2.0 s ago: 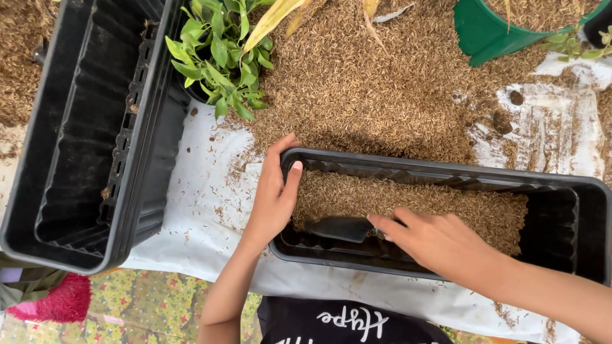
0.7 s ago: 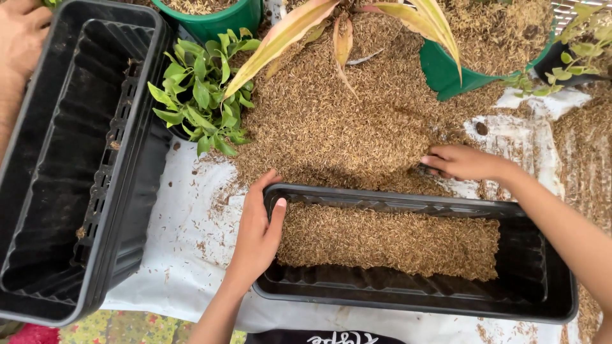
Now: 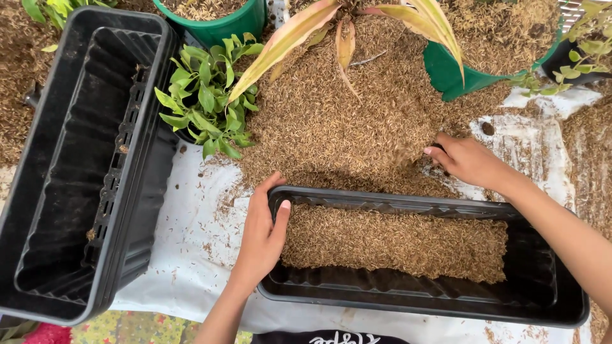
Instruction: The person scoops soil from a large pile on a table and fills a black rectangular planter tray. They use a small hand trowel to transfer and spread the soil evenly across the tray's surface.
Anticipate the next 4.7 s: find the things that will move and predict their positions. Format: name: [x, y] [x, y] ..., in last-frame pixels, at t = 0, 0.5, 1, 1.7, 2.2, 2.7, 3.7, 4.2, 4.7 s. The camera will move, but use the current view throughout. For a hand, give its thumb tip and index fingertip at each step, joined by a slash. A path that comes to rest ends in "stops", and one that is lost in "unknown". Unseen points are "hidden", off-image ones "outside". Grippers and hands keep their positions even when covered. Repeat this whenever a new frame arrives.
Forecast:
black rectangular planter tray: [421, 254] [419, 256] [420, 259] [398, 257] [369, 251] [368, 252] [369, 255] [362, 251] [357, 248]
small dark hand trowel: [427, 151] [437, 146] [458, 143] [412, 234] [373, 220] [366, 234] [411, 250] [480, 230] [497, 164]
left hand: [285, 202]/[279, 175] [284, 203]/[279, 176] [284, 206]/[278, 178] [251, 201]/[257, 177] [222, 199]/[226, 175] [223, 198]/[228, 177] [340, 207]/[351, 184] [359, 209]/[376, 189] [360, 206]/[377, 189]
right hand: [428, 154]/[437, 159] [442, 152]/[454, 160] [462, 158]/[478, 165] [433, 251]/[439, 238] [401, 245]/[415, 229] [391, 254]/[406, 245] [441, 268]/[454, 258] [519, 262]/[521, 239] [518, 175]/[524, 167]

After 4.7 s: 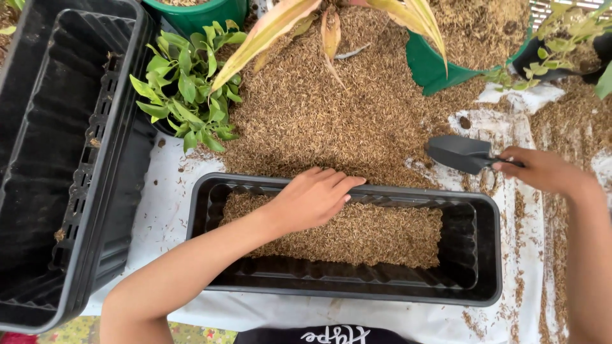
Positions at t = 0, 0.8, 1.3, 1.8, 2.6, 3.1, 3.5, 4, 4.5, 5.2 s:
black rectangular planter tray: [344, 239] [345, 236] [345, 237] [345, 239] [343, 239] [342, 239] [344, 243] [349, 245] [391, 253] [398, 250]
small dark hand trowel: [473, 156] [403, 132] [415, 136] [425, 132] [454, 148] [460, 240] [476, 244] [448, 249] [448, 219] [324, 259]
left hand: [347, 197]/[363, 180] [349, 192]/[357, 180] [349, 192]/[357, 182] [348, 195]/[362, 180] [347, 194]/[360, 181] [345, 191]/[360, 182] [346, 193]/[361, 182] [255, 189]/[260, 170] [265, 192]/[277, 178] [266, 180]/[285, 170]
right hand: [493, 166]/[498, 159] [399, 134]/[405, 136] [414, 139]/[421, 144] [429, 139]/[443, 147] [463, 165]/[486, 173] [486, 260]/[482, 238] [502, 279]/[521, 265] [480, 277]/[493, 260] [455, 245]/[444, 226] [351, 242]/[338, 221]

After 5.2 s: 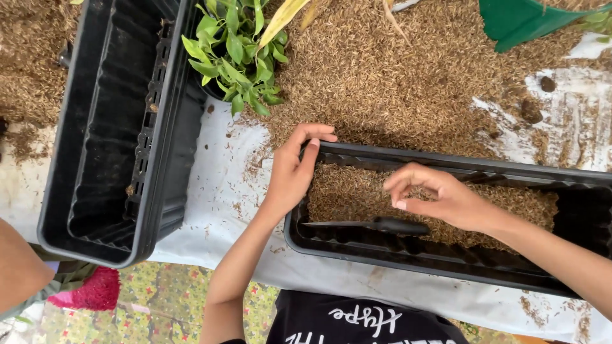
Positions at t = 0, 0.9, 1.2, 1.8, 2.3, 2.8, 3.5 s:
black rectangular planter tray: [454, 218] [436, 219] [442, 222] [444, 219] [442, 217] [446, 218] [448, 217]
small dark hand trowel: [368, 225] [357, 184] [338, 172] [332, 196] [328, 216] [327, 218] [334, 206]
left hand: [312, 140]/[332, 129] [314, 141]/[328, 127] [308, 138]/[325, 126] [301, 137]/[317, 123] stops
right hand: [398, 209]/[385, 187] [370, 191]/[361, 177] [359, 178]/[342, 166] [355, 201]/[332, 192] [352, 217]/[328, 213] [349, 215]/[323, 218] [359, 203]/[330, 204]

